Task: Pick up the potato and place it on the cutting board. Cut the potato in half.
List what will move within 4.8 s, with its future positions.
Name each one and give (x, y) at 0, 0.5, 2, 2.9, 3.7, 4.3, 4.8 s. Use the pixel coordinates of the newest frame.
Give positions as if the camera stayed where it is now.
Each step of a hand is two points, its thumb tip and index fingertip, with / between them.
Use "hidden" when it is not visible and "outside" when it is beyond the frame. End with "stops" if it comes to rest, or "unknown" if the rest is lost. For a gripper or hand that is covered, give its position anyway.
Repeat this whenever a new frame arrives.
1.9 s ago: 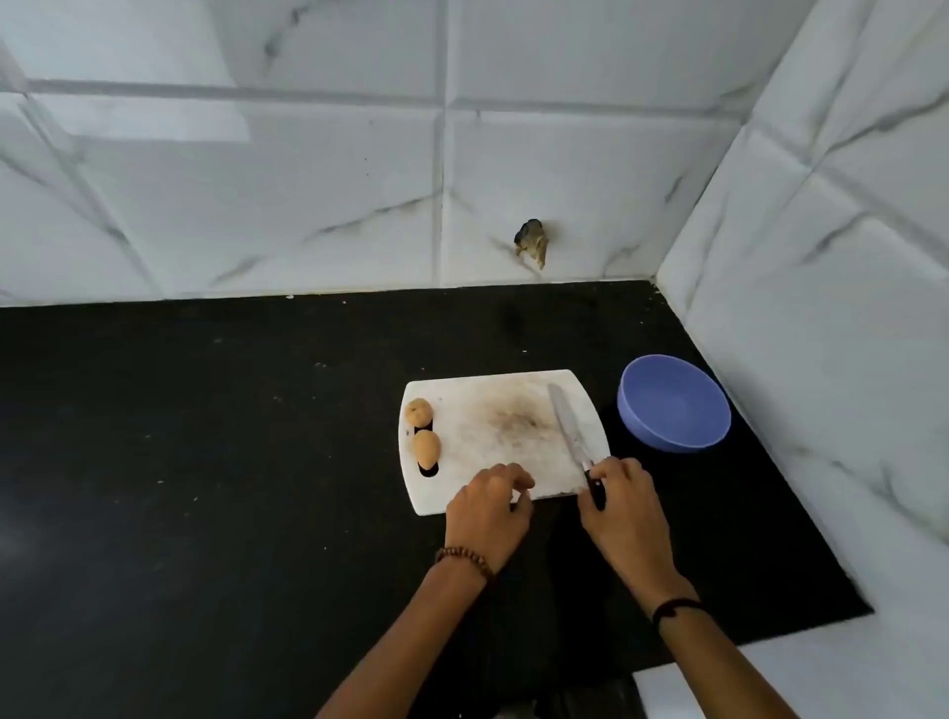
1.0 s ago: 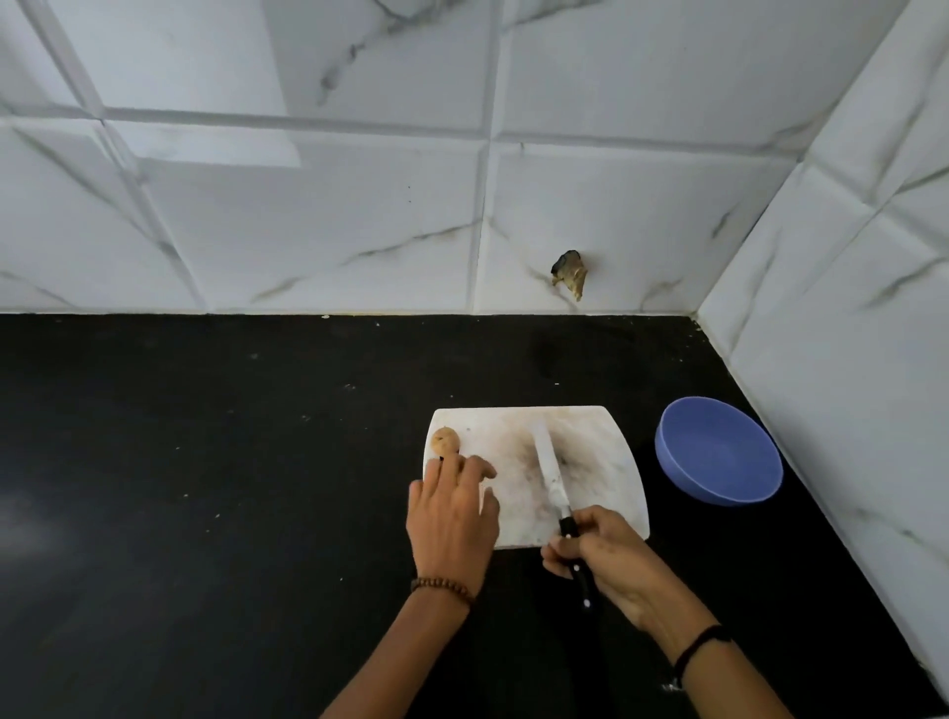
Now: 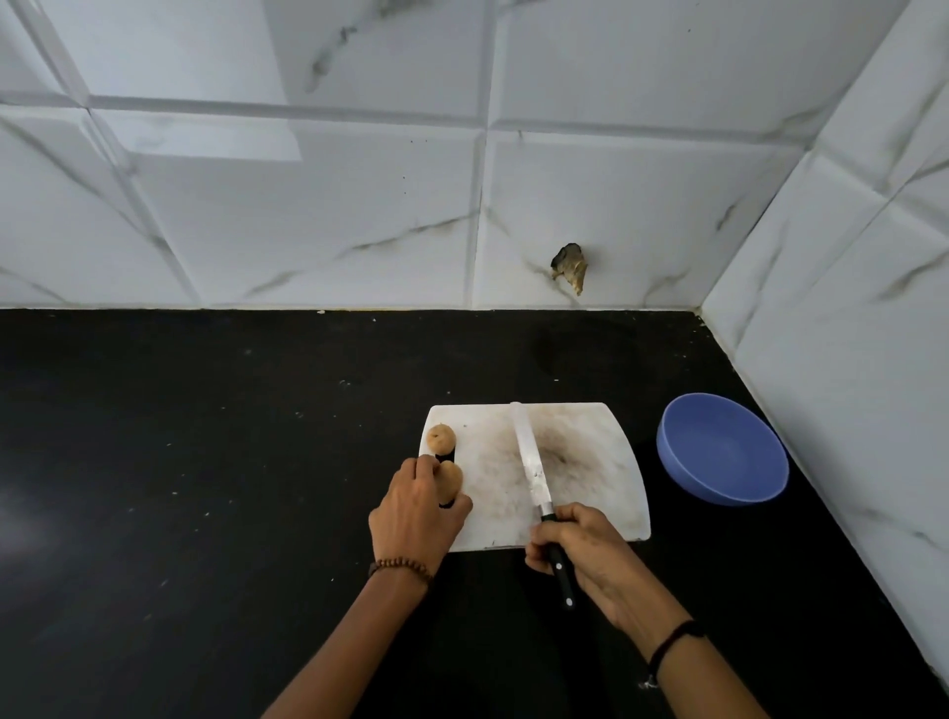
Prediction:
black-handled kitchen knife: (541, 497) (575, 471) (560, 475) (556, 476) (558, 476) (561, 481) (559, 471)
small brown potato: (446, 482) (528, 480) (536, 459) stops
left hand: (467, 486)/(438, 461) (558, 496)/(534, 461) (547, 473)/(538, 445) stops
right hand: (531, 538)/(534, 525) (548, 485)/(551, 503) (565, 504)/(563, 510) (557, 514)/(565, 492) (561, 511)/(571, 480) (566, 515)/(574, 515) (561, 508)/(572, 500)

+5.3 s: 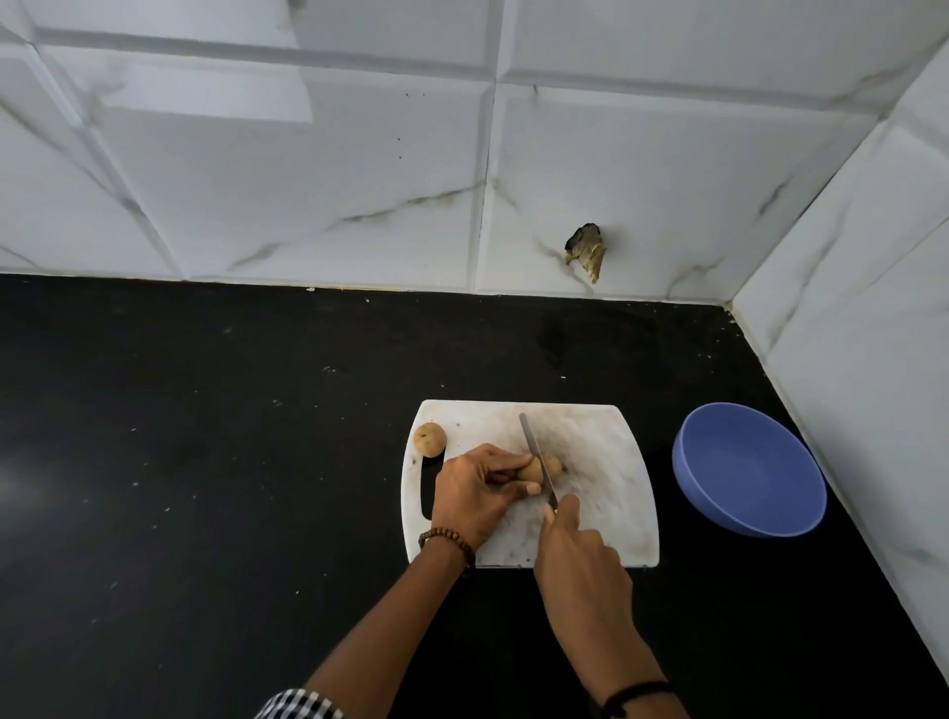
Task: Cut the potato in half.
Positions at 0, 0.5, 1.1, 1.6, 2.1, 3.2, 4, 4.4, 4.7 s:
black-handled kitchen knife: (543, 471) (545, 485) (548, 505) (560, 539) (579, 556) (587, 507) (571, 492) (567, 489) (566, 481)
left hand: (540, 487)/(533, 459) (539, 485)/(532, 458) (540, 487)/(531, 459) (542, 490)/(532, 459) (543, 485)/(567, 439) (552, 489)/(543, 441) (540, 477)/(544, 447) stops
right hand: (545, 508)/(562, 487) (542, 520)/(555, 517) (544, 555)/(556, 546) (555, 604)/(573, 577) (589, 609)/(599, 617) (589, 543)/(589, 572) (572, 529)/(573, 551) (561, 530)/(566, 537) (559, 520)/(565, 523)

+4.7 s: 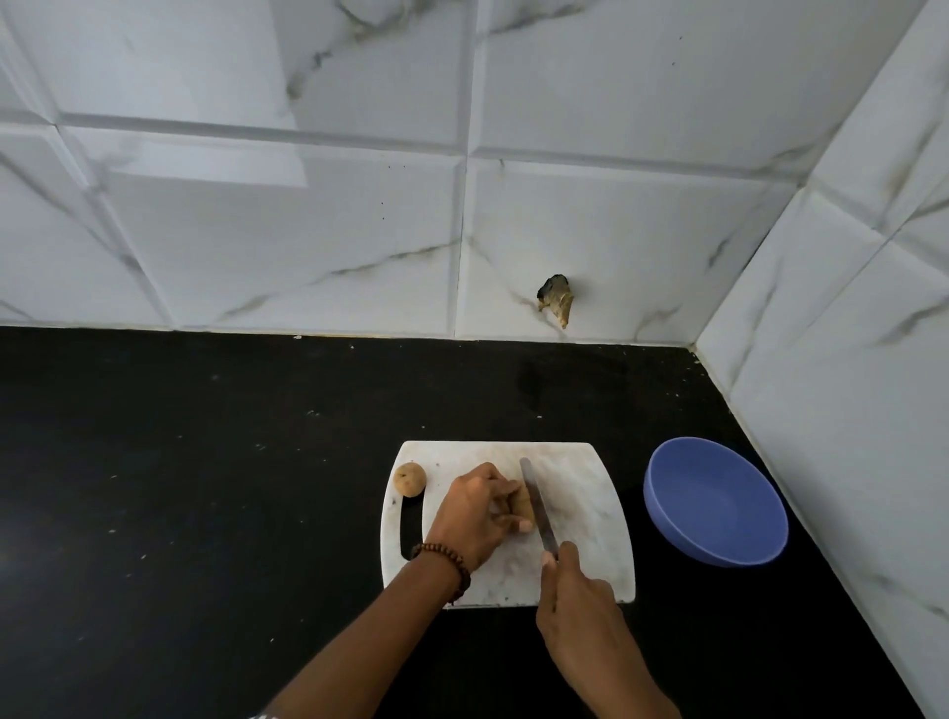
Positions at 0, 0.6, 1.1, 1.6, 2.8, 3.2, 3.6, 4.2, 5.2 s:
black-handled kitchen knife: (541, 516) (534, 507) (537, 518) (541, 527) (543, 565) (547, 576) (555, 582) (560, 583) (591, 536)
left hand: (528, 511)/(526, 485) (526, 518)/(525, 505) (526, 520)/(526, 506) (530, 526)/(528, 509) (521, 523)/(522, 497) (522, 517)/(524, 496) (529, 526)/(523, 489) (532, 526)/(521, 486) (548, 531)/(532, 484)
right hand: (536, 556)/(542, 559) (524, 570)/(539, 542) (530, 569)/(541, 555) (531, 583)/(544, 563) (539, 597)/(544, 587) (547, 611)/(556, 603) (560, 618)/(562, 616) (574, 639)/(572, 627) (581, 572)/(590, 599)

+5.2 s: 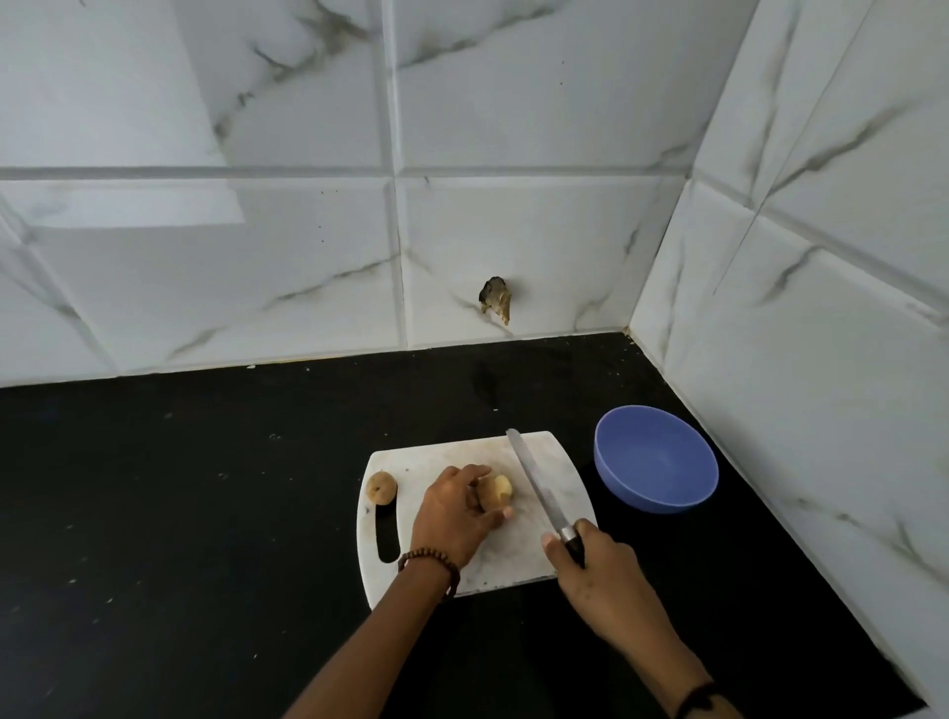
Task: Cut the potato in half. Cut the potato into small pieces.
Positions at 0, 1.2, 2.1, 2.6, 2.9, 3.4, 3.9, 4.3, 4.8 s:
black-handled kitchen knife: (547, 500) (521, 435) (560, 487) (556, 507) (549, 503) (550, 504) (532, 478) (536, 486) (528, 496)
small brown potato: (494, 492) (497, 484) (521, 511) (515, 512) (512, 507) (515, 501) (513, 488) stops
left hand: (511, 506)/(492, 466) (512, 519)/(493, 456) (516, 528)/(537, 480) (538, 524)/(537, 490) (527, 512)/(527, 480) (533, 497)/(512, 488) (519, 492)/(502, 478) (512, 492)/(510, 472) (514, 496)/(505, 479)
right hand: (542, 533)/(553, 557) (480, 480)/(524, 464) (533, 516)/(550, 530) (550, 543)/(552, 557) (544, 540)/(544, 552) (543, 538)/(545, 553) (530, 508)/(528, 523) (536, 513)/(533, 536) (531, 522)/(529, 541)

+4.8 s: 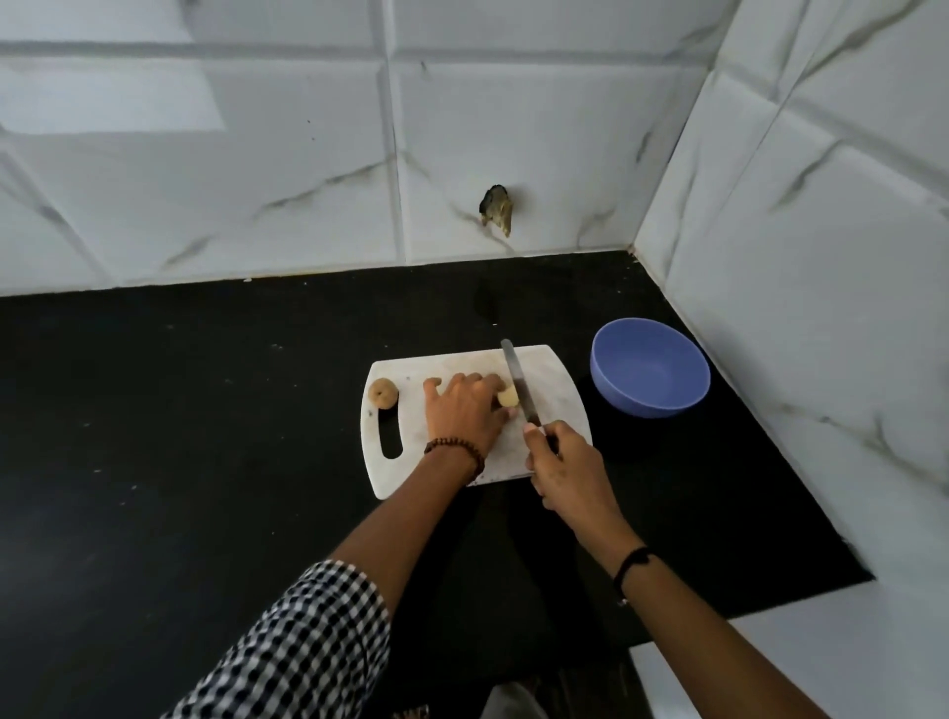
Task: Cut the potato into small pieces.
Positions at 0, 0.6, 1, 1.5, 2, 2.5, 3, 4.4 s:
black-handled kitchen knife: (525, 397) (517, 396) (516, 399) (517, 401) (513, 402) (511, 401) (511, 401) (541, 430)
right hand: (527, 421)/(524, 439) (520, 422)/(520, 440) (518, 424)/(520, 439) (518, 422)/(523, 437) (516, 422)/(522, 440) (515, 427)/(523, 438) (513, 438)/(524, 432) (553, 465)/(559, 464)

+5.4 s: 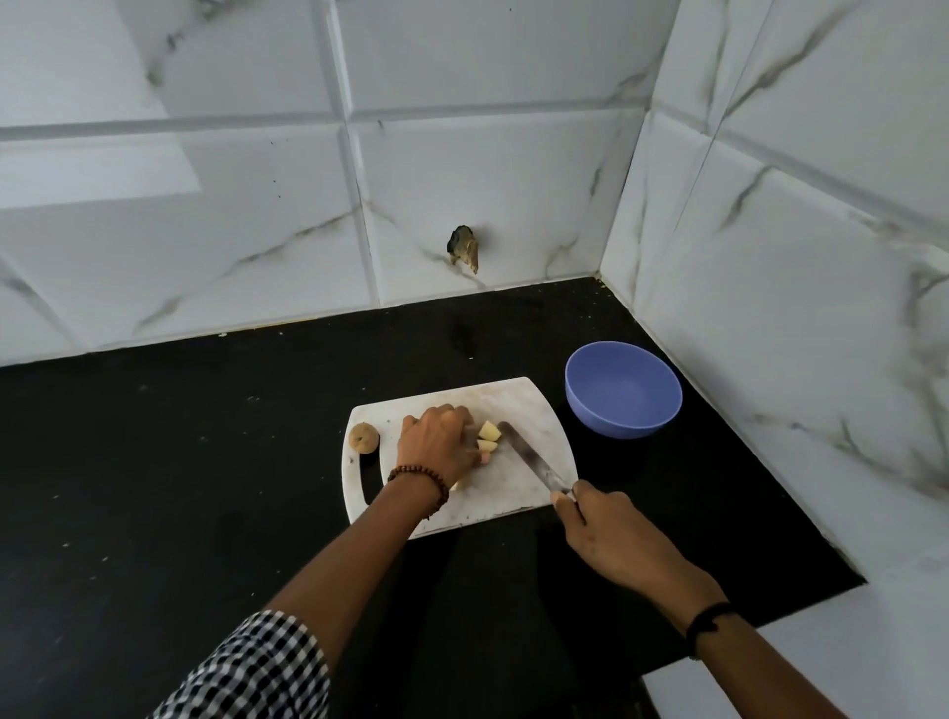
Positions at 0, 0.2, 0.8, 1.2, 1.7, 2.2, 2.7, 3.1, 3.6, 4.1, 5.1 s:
black-handled kitchen knife: (540, 465) (535, 448) (516, 435) (505, 440) (505, 439) (498, 443) (494, 438) (496, 446) (512, 465) (537, 481) (514, 400)
left hand: (482, 442)/(472, 421) (489, 446)/(487, 404) (492, 448)/(484, 421) (489, 445)/(483, 422) (489, 443)/(483, 425) (485, 444)/(482, 428) (487, 439)/(482, 426) (495, 443)/(482, 432) (490, 442)/(485, 438) (494, 442)/(483, 437) (493, 440)/(489, 420)
right hand: (553, 492)/(563, 517) (545, 476)/(553, 496) (522, 455)/(525, 483) (509, 460)/(513, 488) (506, 458)/(511, 482) (497, 476)/(506, 478) (498, 473)/(503, 470) (501, 482)/(508, 482) (520, 508)/(529, 510) (552, 515)/(562, 520) (501, 433)/(514, 434)

